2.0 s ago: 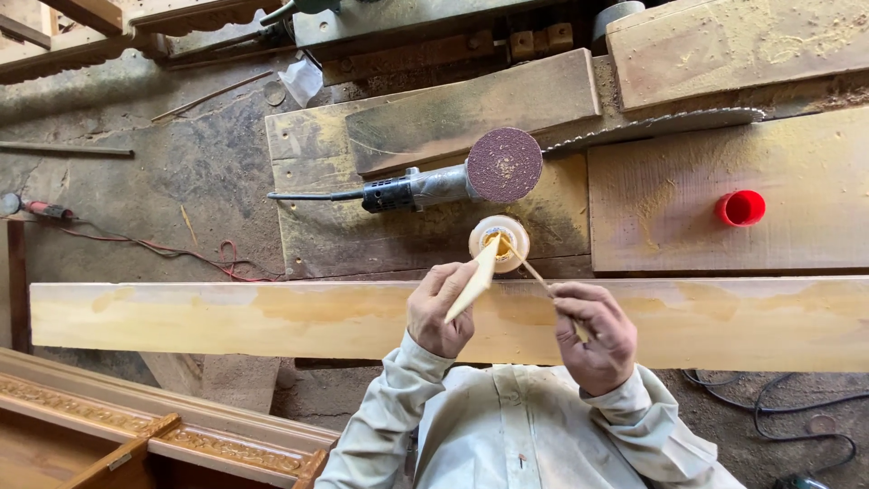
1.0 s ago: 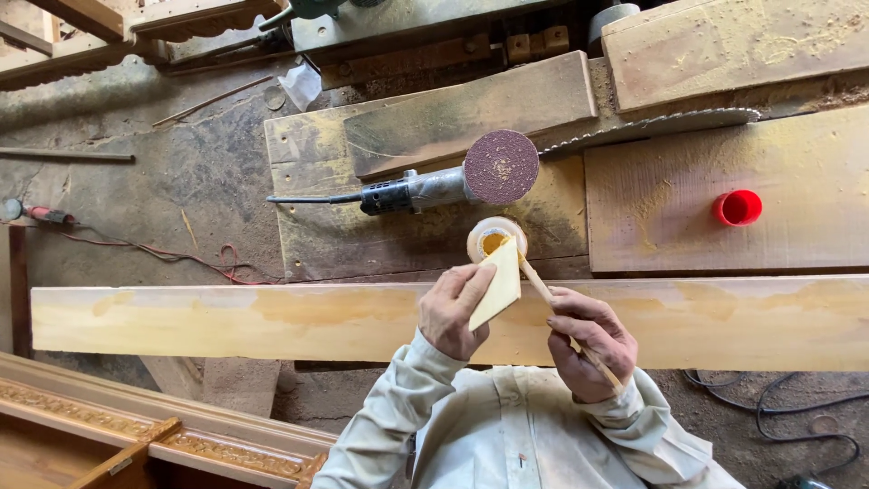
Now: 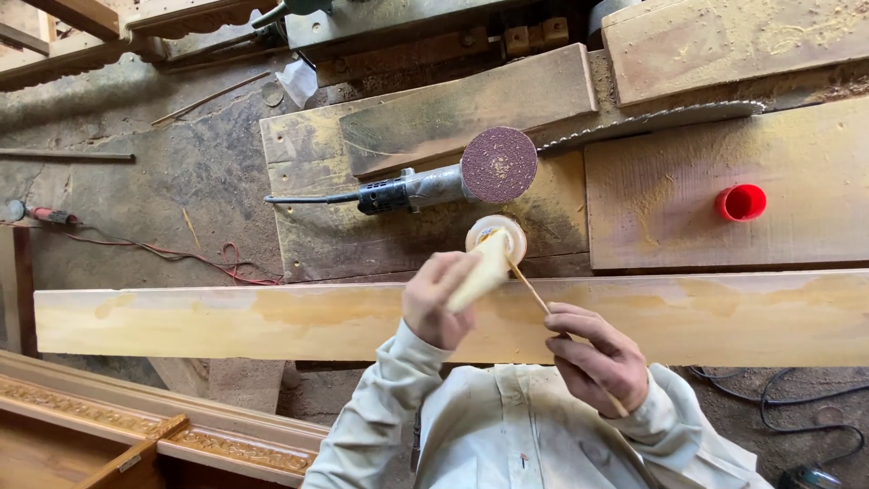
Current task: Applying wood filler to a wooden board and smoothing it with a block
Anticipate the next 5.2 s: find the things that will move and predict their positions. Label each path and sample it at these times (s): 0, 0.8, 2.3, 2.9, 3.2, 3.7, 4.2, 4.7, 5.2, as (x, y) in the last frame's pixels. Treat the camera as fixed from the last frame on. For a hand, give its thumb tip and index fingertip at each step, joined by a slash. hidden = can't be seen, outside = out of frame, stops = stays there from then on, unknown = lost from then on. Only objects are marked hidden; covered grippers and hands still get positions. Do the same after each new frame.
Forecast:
cream rectangular spreader block: (481, 272) (439, 247) (496, 292) (472, 308) (474, 303) (437, 259) (438, 289) (480, 307) (422, 325)
thin wooden stick: (563, 333) (636, 243) (650, 242) stops
left hand: (470, 288)/(475, 258) (446, 263)/(448, 262) (482, 288)/(493, 274) (458, 304)/(468, 288) (463, 302)/(474, 286) (448, 274)/(447, 262) (451, 290)/(442, 279) (483, 313)/(487, 293) (411, 329)/(419, 311)
right hand: (557, 344)/(551, 342) (657, 255)/(663, 259) (488, 269)/(503, 217) (477, 277)/(500, 213) (477, 275)/(500, 213) (479, 284)/(497, 214) (475, 279)/(497, 213) (478, 278)/(498, 212) (551, 265)/(575, 229)

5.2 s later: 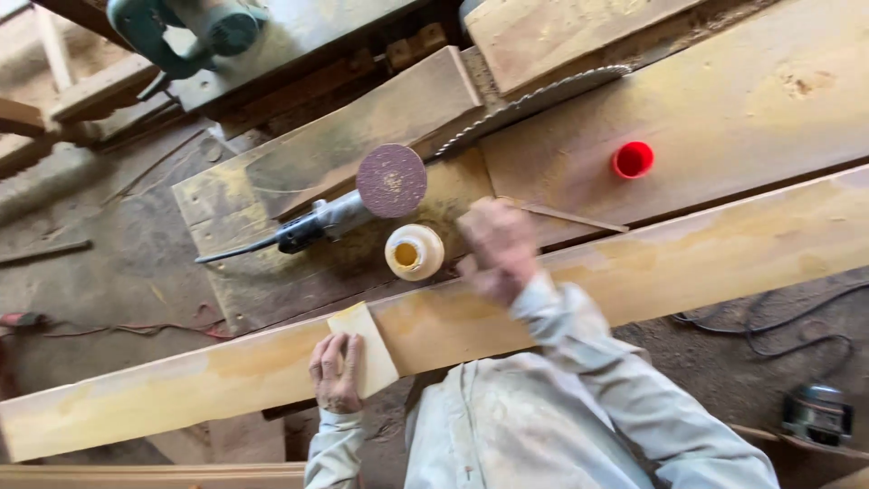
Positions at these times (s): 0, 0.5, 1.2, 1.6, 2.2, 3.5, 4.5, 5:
white plastic filler bottle: (414, 251) (414, 251) (407, 244) (407, 249) (402, 309) (371, 462) (629, 125) outside
red plastic cap: (631, 160) (503, 246) (410, 250) (405, 251) (369, 326) (330, 484) (624, 103) outside
left hand: (353, 356)/(356, 337) (435, 329)/(432, 305) (434, 258)/(395, 230) (423, 263)/(386, 238) (372, 302)/(369, 324) outside/(341, 422) (487, 298)/(465, 245) (405, 345)/(355, 350)
right hand: (470, 261)/(479, 224) (517, 261)/(508, 253) (416, 289)/(416, 223) (409, 293)/(408, 224) (413, 327)/(384, 294) (363, 486)/(366, 428) (603, 186)/(642, 82) outside

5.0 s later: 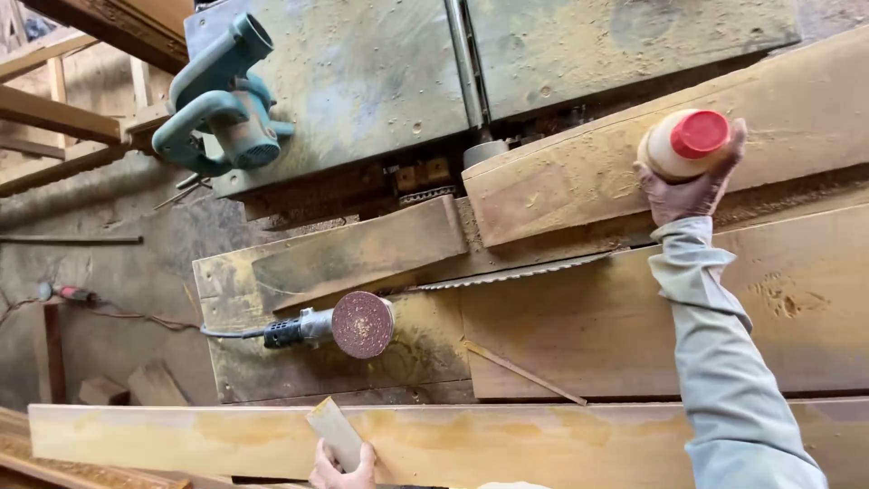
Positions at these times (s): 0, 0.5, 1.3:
cream rectangular spreader block: (335, 432) (302, 388) (235, 298)
thin wooden stick: (524, 372) (524, 372) (573, 330)
red plastic cap: (701, 133) (683, 130) hidden
right hand: (633, 160)/(737, 128) (703, 317)/(731, 301) (597, 357)/(602, 350)

